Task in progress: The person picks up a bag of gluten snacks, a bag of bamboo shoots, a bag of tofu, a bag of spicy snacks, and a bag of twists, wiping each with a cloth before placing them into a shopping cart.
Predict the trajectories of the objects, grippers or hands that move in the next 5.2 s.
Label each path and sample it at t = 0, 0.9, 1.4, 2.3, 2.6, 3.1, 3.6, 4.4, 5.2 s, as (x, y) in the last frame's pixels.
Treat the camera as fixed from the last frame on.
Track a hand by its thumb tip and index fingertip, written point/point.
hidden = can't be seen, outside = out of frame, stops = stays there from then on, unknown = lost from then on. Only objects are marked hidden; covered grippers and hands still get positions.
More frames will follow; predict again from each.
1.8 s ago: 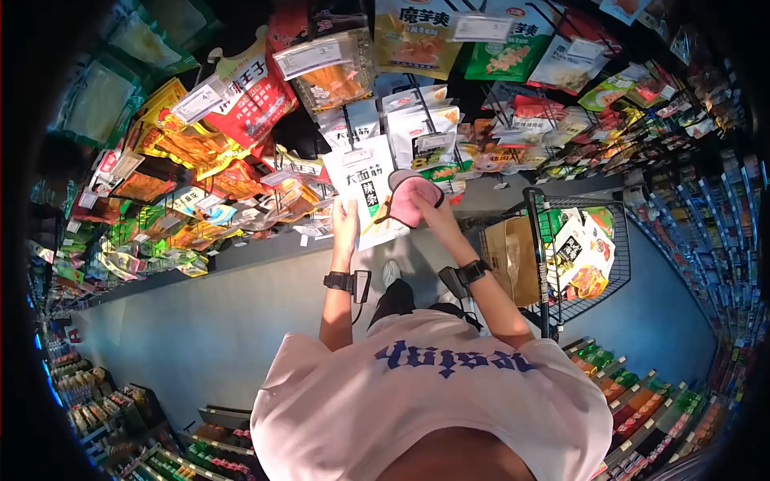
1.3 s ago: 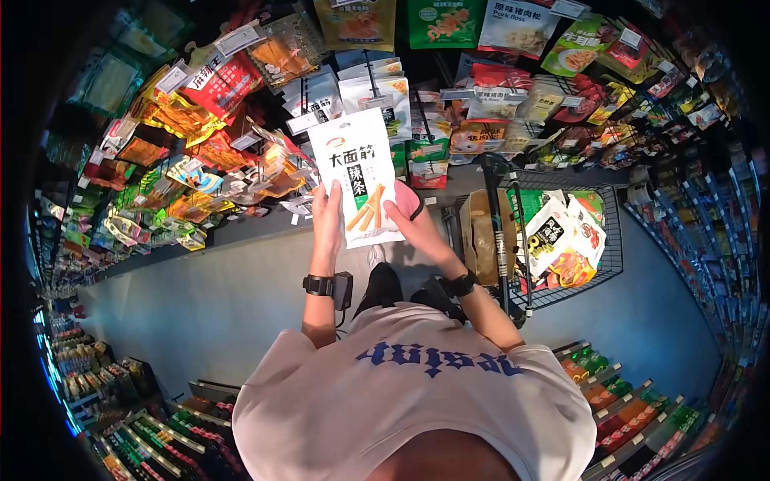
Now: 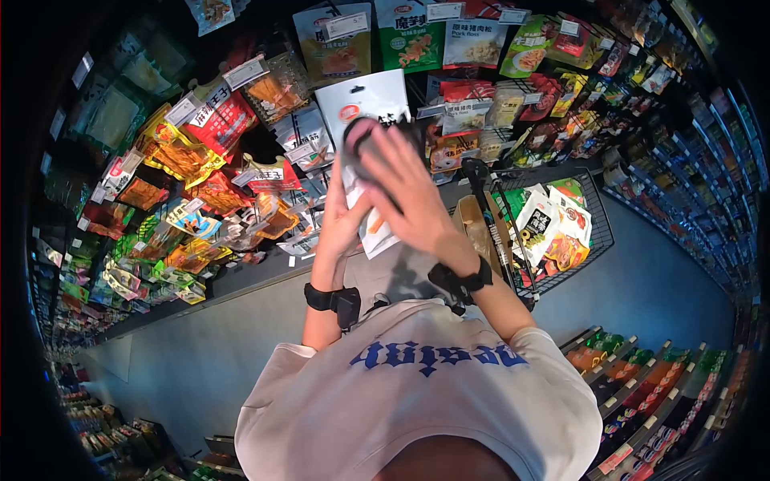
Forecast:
white gluten snack bag: (371, 150) (381, 191) (348, 159) (346, 144) (386, 182) (386, 203) (366, 183) (472, 192) (432, 150)
pink and grey cloth: (367, 147) (392, 140) (382, 168) (384, 215) (398, 156) (382, 153) (440, 174) (540, 216) (514, 229)
left hand: (377, 194)/(345, 148) (384, 189)/(370, 157) (326, 167)/(344, 153) (328, 163)/(351, 148) (377, 174)/(399, 164) (389, 181)/(390, 164) (397, 198)/(399, 186) (490, 209)/(486, 201) (492, 189)/(490, 196)
right hand: (372, 193)/(365, 152) (386, 161)/(382, 135) (372, 195)/(369, 168) (384, 238)/(375, 197) (394, 183)/(404, 130) (388, 175)/(379, 149) (438, 189)/(438, 166) (521, 217)/(528, 201) (500, 243)/(528, 201)

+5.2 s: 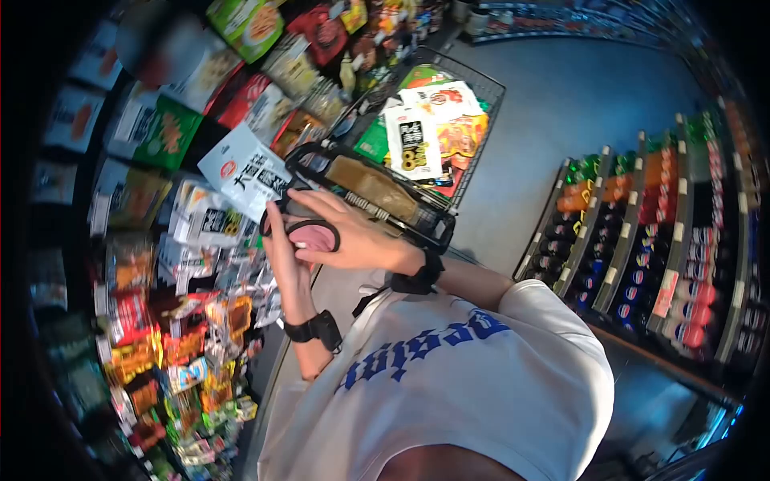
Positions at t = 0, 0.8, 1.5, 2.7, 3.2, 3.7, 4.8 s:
white gluten snack bag: (255, 180) (365, 137) hidden (382, 155) stops
pink and grey cloth: (307, 231) (393, 155) (300, 181) (203, 263) (224, 233) (206, 267) (133, 367)
left hand: (273, 206)/(287, 203) (265, 251)/(267, 235) (143, 371)/(134, 359) unknown
right hand: (305, 257)/(299, 191) (371, 160)/(376, 147) (287, 197)/(289, 172) (198, 273)/(197, 253) (226, 242)/(221, 235) (206, 276)/(202, 264) (137, 369)/(117, 352)

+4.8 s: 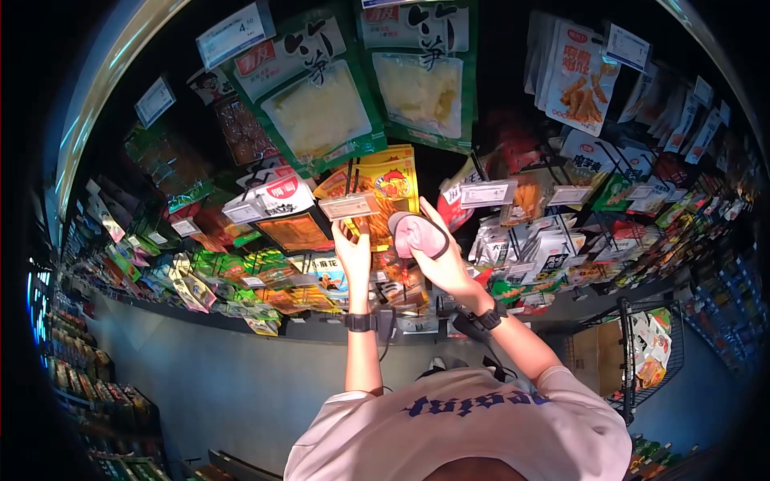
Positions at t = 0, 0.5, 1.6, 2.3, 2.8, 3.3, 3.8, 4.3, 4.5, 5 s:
pink and grey cloth: (417, 236) (430, 270) (545, 274) (583, 331) (633, 364) (617, 337) (609, 329) (590, 369) (574, 381) (566, 381)
green bamboo shoot bag: (310, 102) (310, 102) (331, 144) (527, 284) (598, 342) (574, 356) (565, 361) (572, 355) (567, 322) (556, 314)
left hand: (364, 224)/(339, 214) (301, 160)/(274, 149) (336, 230)/(314, 181) (529, 354)/(528, 304) (591, 382)/(594, 349) (572, 382)/(577, 354) (560, 380)/(567, 349) (571, 346)/(583, 328) (540, 330)/(555, 315) (514, 328)/(542, 313)
right hand: (416, 244)/(430, 200) (424, 277)/(421, 263) (518, 292)/(513, 273) (557, 361)/(588, 298) (622, 381)/(639, 339) (611, 342)/(616, 317) (595, 344)/(598, 320) (585, 377)/(599, 342) (561, 406)/(570, 379) (551, 406)/(566, 382)

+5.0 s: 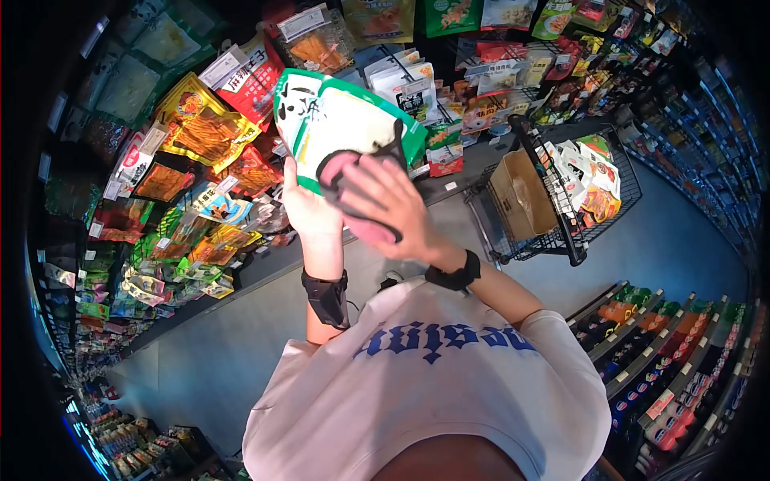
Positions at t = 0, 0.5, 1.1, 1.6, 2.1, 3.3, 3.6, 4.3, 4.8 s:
pink and grey cloth: (359, 192) (433, 172) (384, 175) (391, 135) (401, 125) (408, 152) (425, 120) (428, 156) (388, 165)
green bamboo shoot bag: (346, 130) (345, 144) (353, 147) (372, 167) (395, 191) (370, 174) (383, 175) (362, 165) (379, 117)
left hand: (290, 159)/(309, 132) (290, 150)/(313, 132) (316, 146)/(362, 131) (374, 152)/(367, 128) (416, 192)/(381, 132) (362, 167)/(348, 136) (370, 172)/(357, 139) (338, 151)/(328, 135) (344, 164)/(366, 139)
right hand: (367, 230)/(345, 190) (406, 172)/(402, 156) (374, 196)/(387, 136) (378, 156)/(379, 116) (389, 144)/(384, 105) (402, 168)/(408, 116) (411, 131)/(410, 119) (399, 167)/(396, 147) (373, 182)/(395, 120)

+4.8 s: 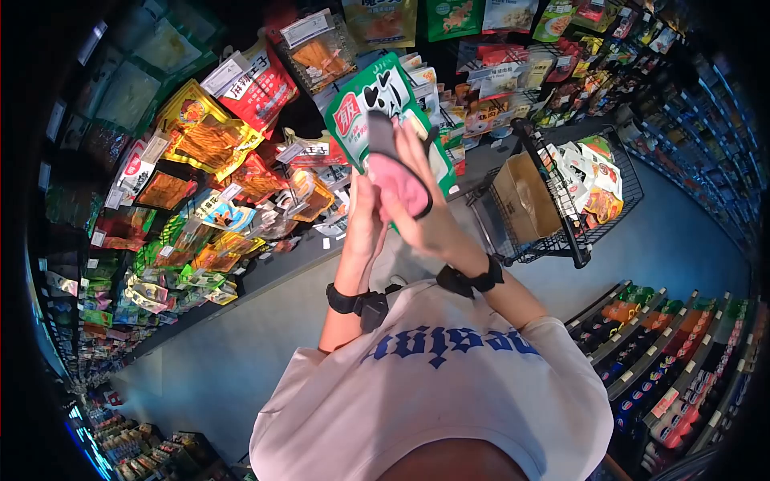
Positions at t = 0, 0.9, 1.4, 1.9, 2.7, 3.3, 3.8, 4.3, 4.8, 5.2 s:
pink and grey cloth: (397, 174) (405, 167) (314, 210) (321, 203) (451, 169) (591, 178) (558, 183) (546, 199) (490, 239) (458, 270)
green bamboo shoot bag: (387, 126) (382, 121) (345, 160) (306, 180) (338, 146) (530, 239) stops
black wire shopping cart: (557, 192) (557, 192) (557, 192) (557, 192) (557, 192) (557, 192) (569, 192) (553, 202) (526, 225) (509, 236)
left hand: (353, 174)/(373, 147) (359, 183)/(330, 154) (301, 209)/(315, 187) (254, 224)/(251, 206) (373, 151)/(388, 140) (503, 149)/(493, 142) (462, 153)/(462, 151) (391, 143)/(404, 145) (374, 183)/(391, 187) (290, 224)/(306, 219)
right hand: (382, 191)/(403, 129) (385, 173)/(387, 166) (310, 228)/(307, 186) (308, 221)/(311, 201) (441, 176)/(428, 164) (587, 172)/(579, 173) (550, 184)/(553, 191) (533, 195)/(543, 211) (477, 238)/(493, 248) (446, 270)/(462, 279)

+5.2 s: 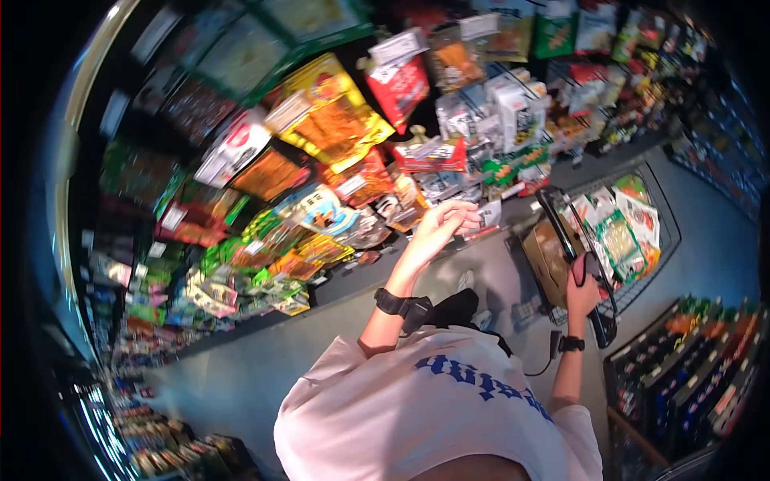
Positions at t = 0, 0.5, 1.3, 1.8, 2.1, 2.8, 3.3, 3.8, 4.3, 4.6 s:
pink and grey cloth: (580, 271) (565, 256) (289, 172) (287, 200) (311, 193) (250, 247) (317, 231) (494, 215) (494, 188) (404, 228)
white and black tofu bag: (255, 162) (255, 162) (255, 162) (253, 192) (259, 196) (270, 230) (342, 255) (453, 261) (453, 258) (423, 204)
black wire shopping cart: (598, 247) (586, 254) stops
left hand: (463, 211)/(474, 208) (290, 219)/(287, 211) (247, 194)/(241, 196) (247, 218)/(245, 209) (253, 228)/(252, 210) (269, 256)/(256, 212) (339, 266)/(338, 228) (453, 267)/(447, 223) (436, 265)/(448, 214) (375, 205)/(404, 194)
right hand: (570, 270)/(582, 279) (545, 268)/(559, 257) (284, 182)/(284, 166) (279, 203)/(284, 202) (301, 207)/(305, 190) (255, 265)/(242, 234) (313, 251)/(310, 216) (476, 228)/(480, 216) (478, 203)/(476, 188) (410, 267)/(409, 233)

